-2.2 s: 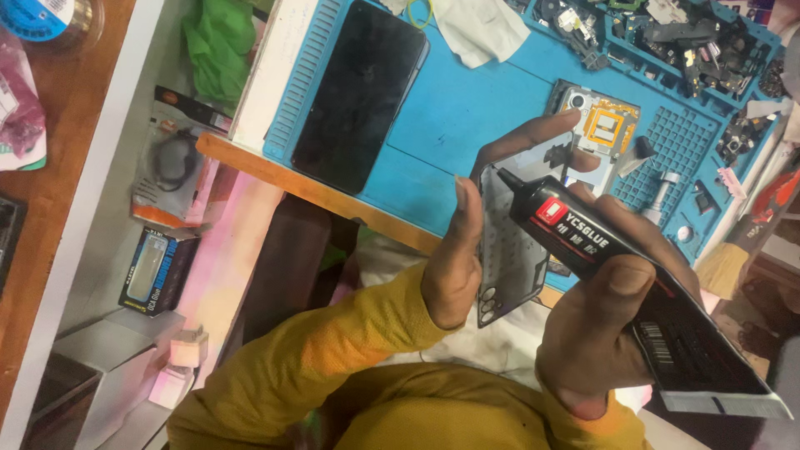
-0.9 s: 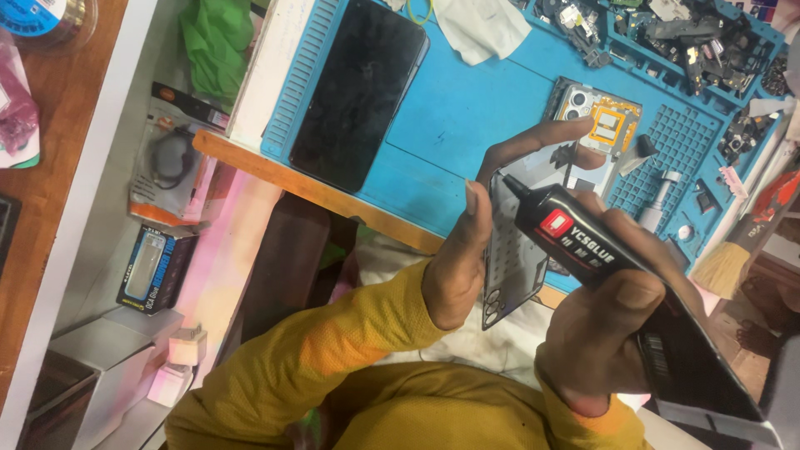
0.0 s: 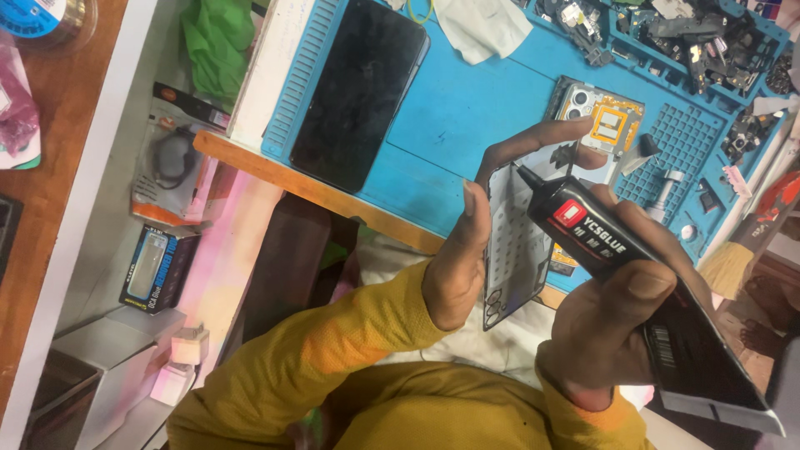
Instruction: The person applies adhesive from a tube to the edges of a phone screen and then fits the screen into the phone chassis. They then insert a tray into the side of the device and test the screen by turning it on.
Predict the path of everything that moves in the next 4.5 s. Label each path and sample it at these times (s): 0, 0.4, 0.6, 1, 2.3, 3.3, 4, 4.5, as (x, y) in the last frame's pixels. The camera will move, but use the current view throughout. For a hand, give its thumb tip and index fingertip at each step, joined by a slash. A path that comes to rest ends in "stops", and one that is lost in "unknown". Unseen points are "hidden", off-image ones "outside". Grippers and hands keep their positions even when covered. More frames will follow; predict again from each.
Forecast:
black glue tube: (648, 292) (646, 294) (643, 295) (651, 291) (671, 277) (677, 267) (684, 266) (692, 265)
left hand: (460, 185)/(555, 151) (461, 186)/(555, 151) (461, 188)/(555, 151) (463, 189)/(558, 154) (460, 188)/(571, 141) (456, 189)/(573, 128) stops
right hand: (651, 285)/(627, 219) (650, 288)/(626, 222) (654, 283)/(623, 220) (660, 284)/(636, 219) (677, 275)/(655, 213) (684, 261)/(670, 211) (689, 263)/(677, 206) (701, 257)/(678, 211)

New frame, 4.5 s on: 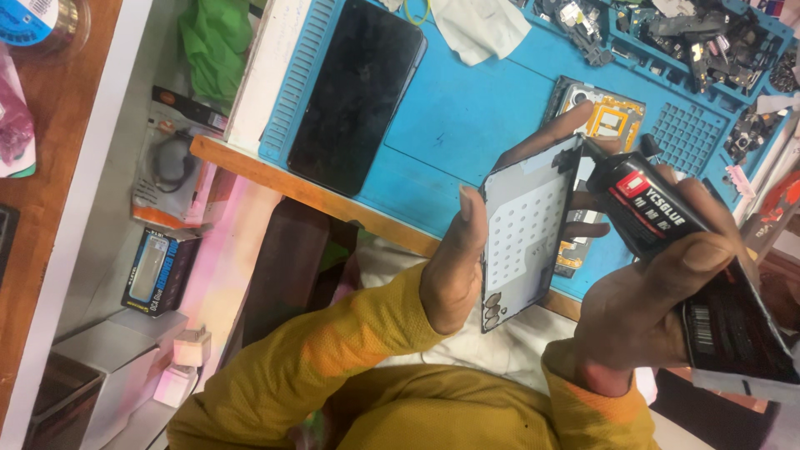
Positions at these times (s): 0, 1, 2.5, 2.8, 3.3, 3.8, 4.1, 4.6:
black glue tube: (694, 262) (694, 262) (745, 192) (726, 256) (572, 319) (563, 326) stops
grey phone back cover: (526, 233) (526, 231) (560, 259) (533, 223) (529, 212) stops
left hand: (456, 187)/(575, 122) (452, 186)/(570, 122) (537, 171)/(629, 172) (507, 176)/(592, 140) (494, 163)/(576, 122) stops
right hand: (703, 254)/(680, 207) (699, 253)/(679, 209) (792, 221)/(736, 192) (774, 274)/(713, 219) (581, 293)/(565, 251) (564, 300)/(548, 252) (572, 302)/(544, 253) (566, 299)/(551, 257)

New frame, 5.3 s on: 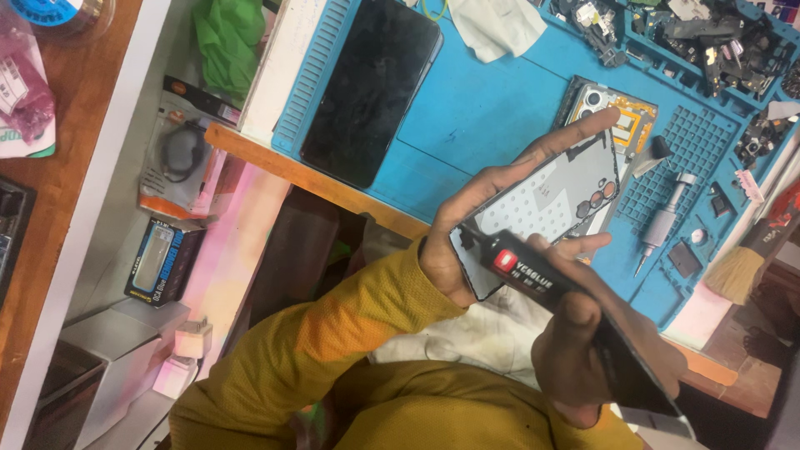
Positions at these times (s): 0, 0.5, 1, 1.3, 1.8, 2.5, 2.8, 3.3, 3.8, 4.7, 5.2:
black glue tube: (571, 323) (575, 321) (585, 310) (592, 305) (584, 314) (589, 310) (588, 311) (603, 302) (610, 297) (622, 287) (621, 293)
left hand: (513, 158)/(596, 117) (516, 158)/(592, 124) (514, 156)/(593, 125) (514, 156)/(591, 128) (514, 157)/(591, 128) (515, 157)/(591, 128) (513, 160)/(591, 130) (517, 156)/(592, 133) (517, 156)/(593, 136) (520, 149)/(601, 135) (521, 145)/(607, 131)
right hand: (582, 295)/(562, 247) (583, 296)/(564, 251) (596, 283)/(574, 245) (608, 288)/(579, 246) (591, 283)/(575, 247) (603, 288)/(581, 246) (608, 283)/(580, 247) (620, 279)/(592, 241) (618, 274)/(593, 240) (635, 271)/(612, 232) (635, 272)/(615, 235)

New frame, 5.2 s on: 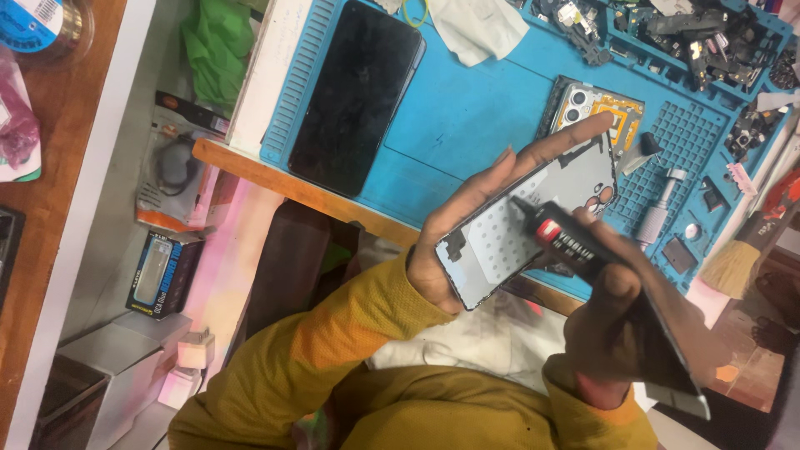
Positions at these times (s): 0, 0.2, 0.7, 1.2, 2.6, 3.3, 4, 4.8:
black glue tube: (610, 292) (608, 297) (631, 279) (632, 278) (648, 268) (649, 266) (666, 259) (684, 252)
right hand: (622, 272)/(604, 233) (622, 277)/(601, 236) (644, 257)/(622, 220) (641, 261)/(622, 223) (661, 255)/(638, 212) (667, 247)/(643, 210) (681, 247)/(658, 203) (699, 242)/(675, 201)

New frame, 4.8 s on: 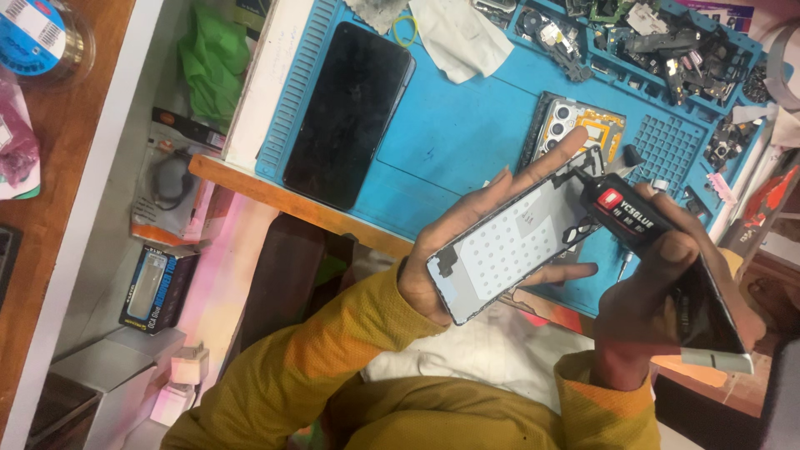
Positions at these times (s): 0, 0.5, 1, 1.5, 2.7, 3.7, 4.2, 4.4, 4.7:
black glue tube: (666, 257) (681, 250) (684, 252) (695, 245) (737, 233) (445, 164) (527, 220) (527, 227) (527, 226)
grey phone back cover: (520, 233) (519, 237) (519, 239) (520, 239) (500, 261) (395, 162) (420, 123) (437, 139) (461, 138)
small black glue cap: (631, 156) (631, 156) (631, 156) (631, 156) (631, 156) (631, 156) (688, 148) (687, 189) (636, 196)
left hand: (498, 164)/(578, 137) (500, 166)/(579, 142) (502, 167)/(583, 143) (504, 167)/(586, 142) (501, 207)/(585, 158) (439, 200)/(465, 146) (524, 256)/(520, 184) (529, 252)/(526, 192) (533, 248)/(523, 192)
right hand: (678, 248)/(658, 210) (694, 246)/(678, 202) (699, 236)/(681, 204) (709, 243)/(689, 203) outside/(779, 202) (713, 207)/(730, 194) (704, 166)/(715, 140) (717, 226)/(731, 195) (659, 226)/(668, 183)

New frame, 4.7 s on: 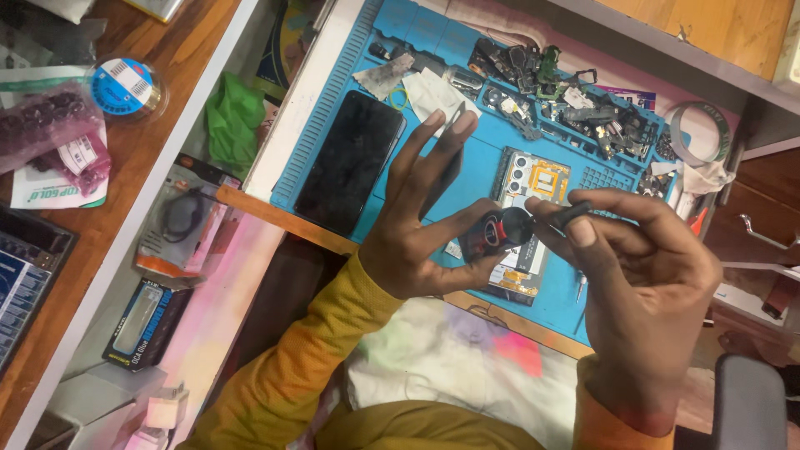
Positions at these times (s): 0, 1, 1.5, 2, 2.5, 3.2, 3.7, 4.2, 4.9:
black glue tube: (495, 233) (493, 234) (491, 235) (490, 234) (489, 235) (488, 235) (485, 233) (478, 232) (431, 192)
grey phone back cover: (444, 169) (454, 174) (457, 176) (458, 176) (457, 177) (459, 179) (457, 177) (444, 168) (362, 167)
small black glue cap: (571, 212) (563, 208) (558, 207) (557, 208) (555, 206) (554, 203) (532, 214) (489, 171) (447, 128)
left hand: (501, 250)/(491, 207) (499, 254)/(486, 211) (502, 249)/(490, 208) (498, 254)/(486, 211) (497, 254)/(485, 211) (495, 251)/(483, 209) (492, 249)/(477, 208) (493, 248)/(480, 199) (377, 167)/(320, 79)
right hand: (580, 219)/(583, 193) (572, 214)/(575, 190) (565, 212)/(571, 190) (567, 215)/(572, 190) (563, 212)/(570, 187) (562, 208)/(569, 186) (536, 226)/(551, 198) (488, 237)/(491, 204) (444, 211)/(453, 186)

